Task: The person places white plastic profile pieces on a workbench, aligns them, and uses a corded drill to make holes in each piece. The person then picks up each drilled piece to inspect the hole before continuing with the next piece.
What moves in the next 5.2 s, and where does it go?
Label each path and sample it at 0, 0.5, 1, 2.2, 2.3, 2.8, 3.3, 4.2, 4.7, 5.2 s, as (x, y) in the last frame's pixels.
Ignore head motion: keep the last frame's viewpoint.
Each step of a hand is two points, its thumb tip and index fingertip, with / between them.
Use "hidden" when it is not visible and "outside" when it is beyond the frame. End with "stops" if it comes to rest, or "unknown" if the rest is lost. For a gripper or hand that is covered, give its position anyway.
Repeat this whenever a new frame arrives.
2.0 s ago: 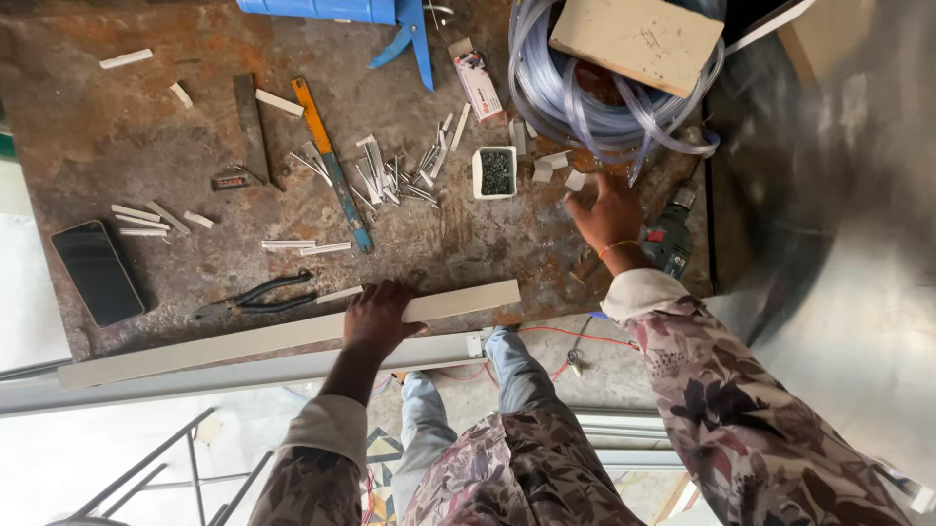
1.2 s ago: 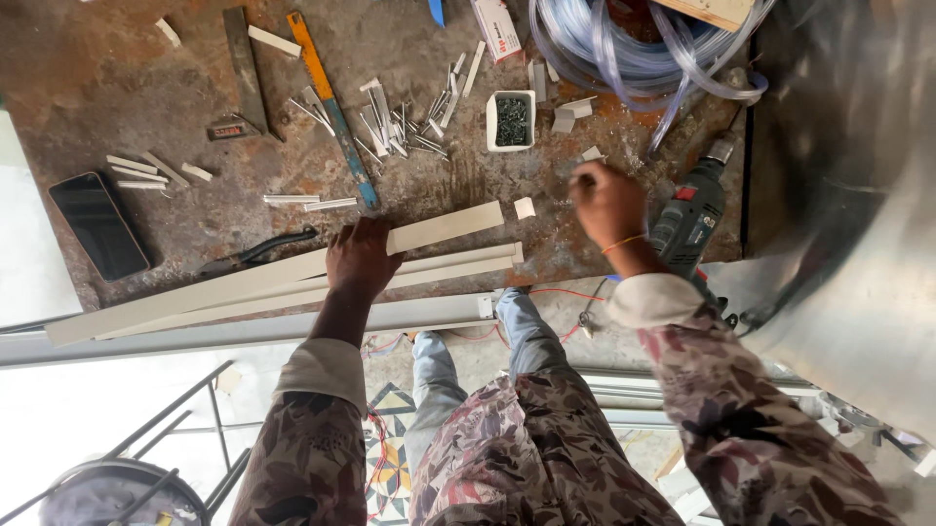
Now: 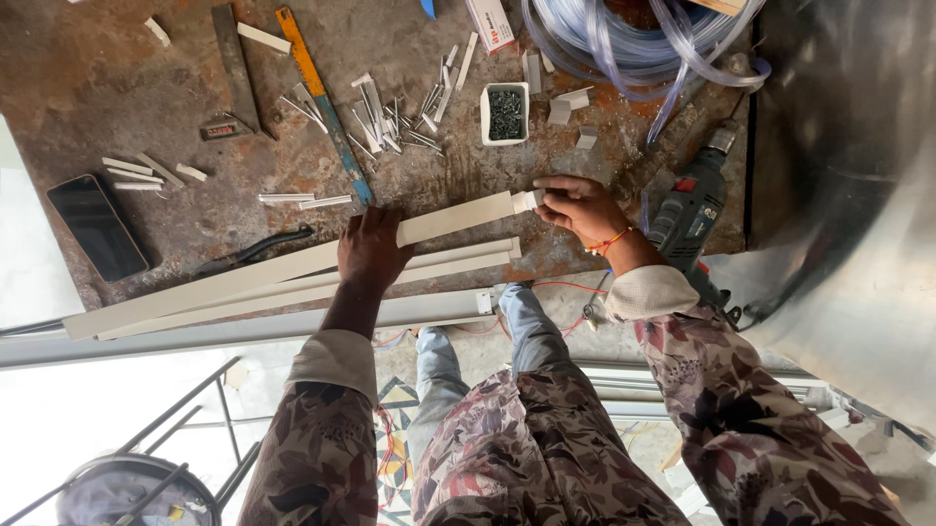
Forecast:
long white profile: (290, 266) (290, 265) (291, 268) (292, 272) (294, 272) (301, 271) (309, 270) (317, 268) (322, 267) (324, 268)
left hand: (413, 246)/(403, 211) (412, 247)/(403, 214) (412, 247)/(402, 214) (416, 255)/(402, 220) (418, 253)/(403, 219) (419, 253)/(412, 220) stops
right hand: (545, 196)/(533, 183) (544, 204)/(542, 187) (543, 211)/(542, 190) (524, 206)/(534, 202) (523, 205)/(531, 204) (525, 202)/(529, 200) (525, 205)/(527, 201) (520, 221)/(519, 206) stops

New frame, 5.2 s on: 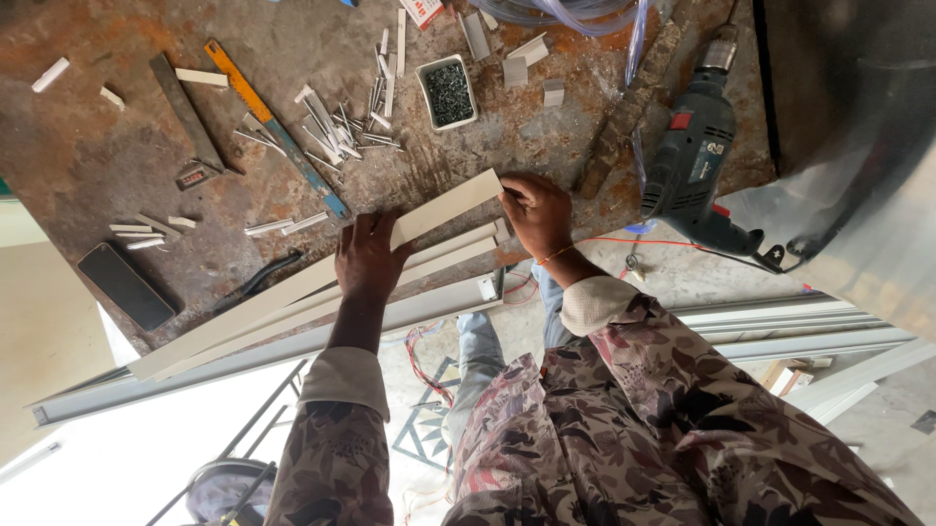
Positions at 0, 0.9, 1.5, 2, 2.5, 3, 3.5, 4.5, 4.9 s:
long white profile: (316, 275) (319, 277) (319, 278) (341, 265) (332, 266) (330, 260) (304, 276) (299, 275) (295, 276)
left hand: (411, 249)/(400, 211) (413, 247)/(401, 211) (416, 249)/(402, 210) (424, 238)/(404, 201) (422, 236)/(406, 198) (428, 234)/(413, 198) (451, 230)/(419, 192) (491, 204)/(468, 156) (494, 197)/(466, 145)
right hand: (501, 192)/(502, 179) (503, 192)/(503, 180) (503, 193)/(503, 180) (504, 185)/(509, 175) (505, 174)/(511, 164) (509, 175)/(515, 164) (503, 179)/(508, 170) (508, 177)/(516, 176) (464, 97)/(476, 93)

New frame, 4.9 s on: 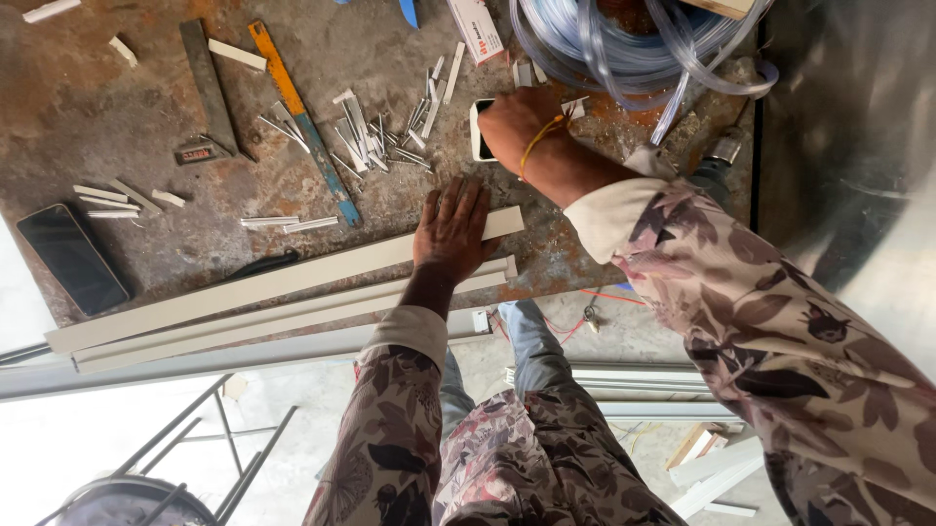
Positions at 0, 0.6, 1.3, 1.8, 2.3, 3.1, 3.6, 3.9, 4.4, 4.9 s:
dark corded drill: (708, 181) (708, 181) (677, 259) (679, 283) (680, 273) stops
right hand: (500, 138)/(512, 137) (500, 142)/(506, 147) (662, 206)/(670, 197) (656, 227)/(667, 220) (708, 117)/(709, 116) (721, 103)/(709, 113) (718, 107)/(708, 115) (715, 108)/(709, 115) (720, 121)/(723, 123) (513, 232)/(524, 228)

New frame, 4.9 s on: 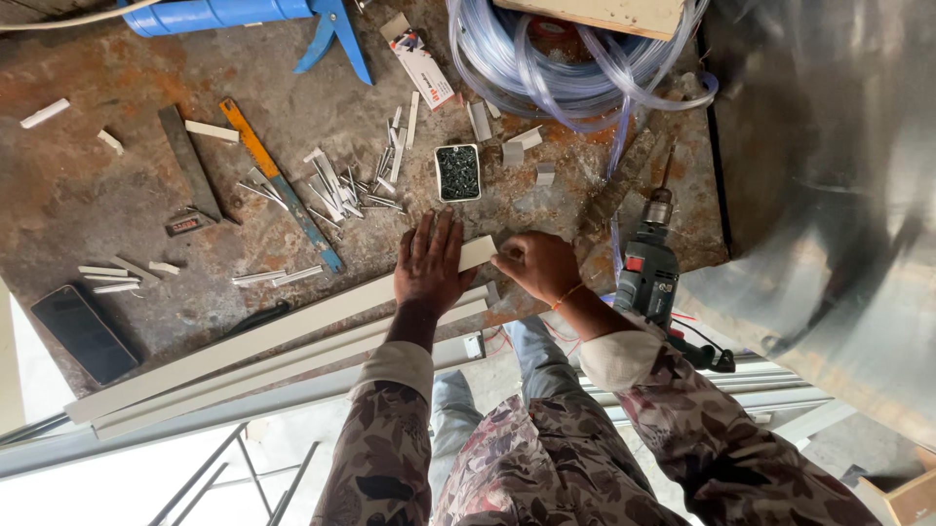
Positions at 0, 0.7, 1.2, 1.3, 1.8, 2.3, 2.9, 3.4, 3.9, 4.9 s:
dark corded drill: (646, 281) (646, 281) (646, 281) (646, 281) (644, 289) (652, 293) (702, 379) (624, 316) (620, 298) (539, 291)
left hand: (475, 265)/(456, 220) (476, 264)/(457, 221) (475, 267)/(458, 221) (476, 265)/(458, 219) (474, 266)/(456, 218) (474, 263)/(455, 218) (484, 262)/(465, 213) (491, 263)/(471, 213) stops
right hand: (495, 259)/(506, 253) (501, 240)/(508, 243) (624, 276)/(672, 237) (629, 308)/(705, 256) (605, 349)/(667, 279) (619, 345)/(675, 294) (754, 457)/(749, 365) (717, 360)/(686, 294) (712, 335)/(685, 290) (615, 337)/(618, 244)

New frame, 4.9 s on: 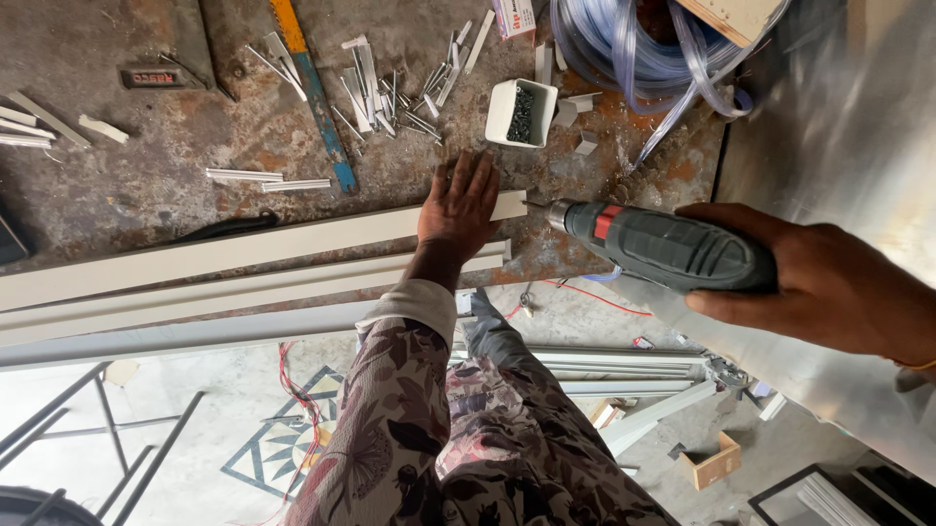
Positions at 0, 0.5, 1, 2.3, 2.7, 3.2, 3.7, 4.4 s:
dark corded drill: (673, 248) (656, 244) (657, 240) (650, 237) (642, 237) stops
right hand: (686, 307)/(690, 223) (683, 313)/(672, 215) (689, 310)/(672, 211) (705, 310)/(669, 209) (698, 311)/(652, 204) (712, 304)/(654, 201) (716, 303)/(654, 202) (710, 306)/(645, 205)

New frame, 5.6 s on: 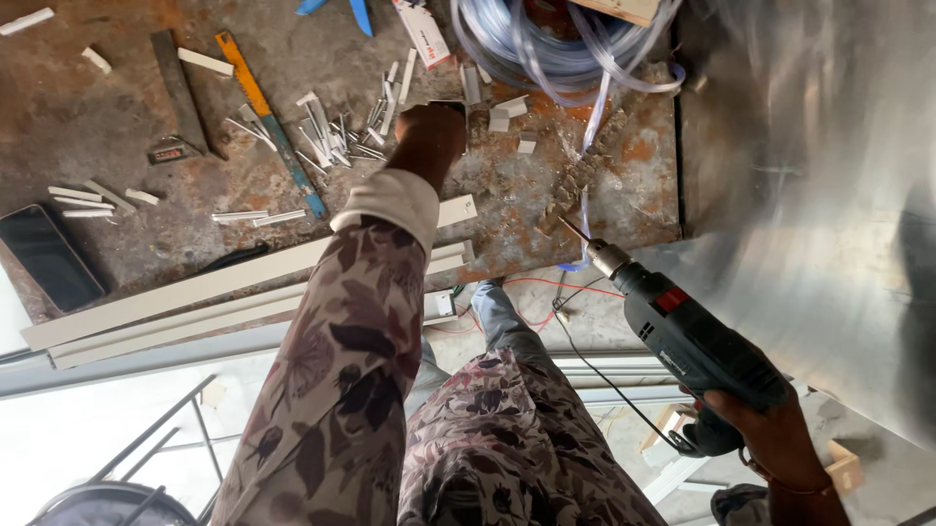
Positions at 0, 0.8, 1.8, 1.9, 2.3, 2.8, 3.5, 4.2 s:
long white profile: (252, 272) (252, 272) (252, 272) (252, 272) (252, 272) (252, 272) (278, 256) (240, 273)
dark corded drill: (696, 339) (665, 334) (617, 341) (616, 342) (614, 346) (654, 302) (632, 218) (612, 209)
left hand: (452, 142)/(446, 128) (433, 142)/(429, 138) (474, 223)/(483, 240) (466, 224)/(476, 242) (468, 227)/(486, 237) (545, 239)/(526, 212) (431, 236)/(432, 195) (413, 245)/(396, 236)
right hand: (709, 394)/(710, 356) (677, 391)/(692, 335) (637, 399)/(639, 332) (637, 405)/(637, 335) (636, 408)/(635, 340) (699, 320)/(646, 304) (665, 225)/(643, 213) (638, 216)/(650, 222)

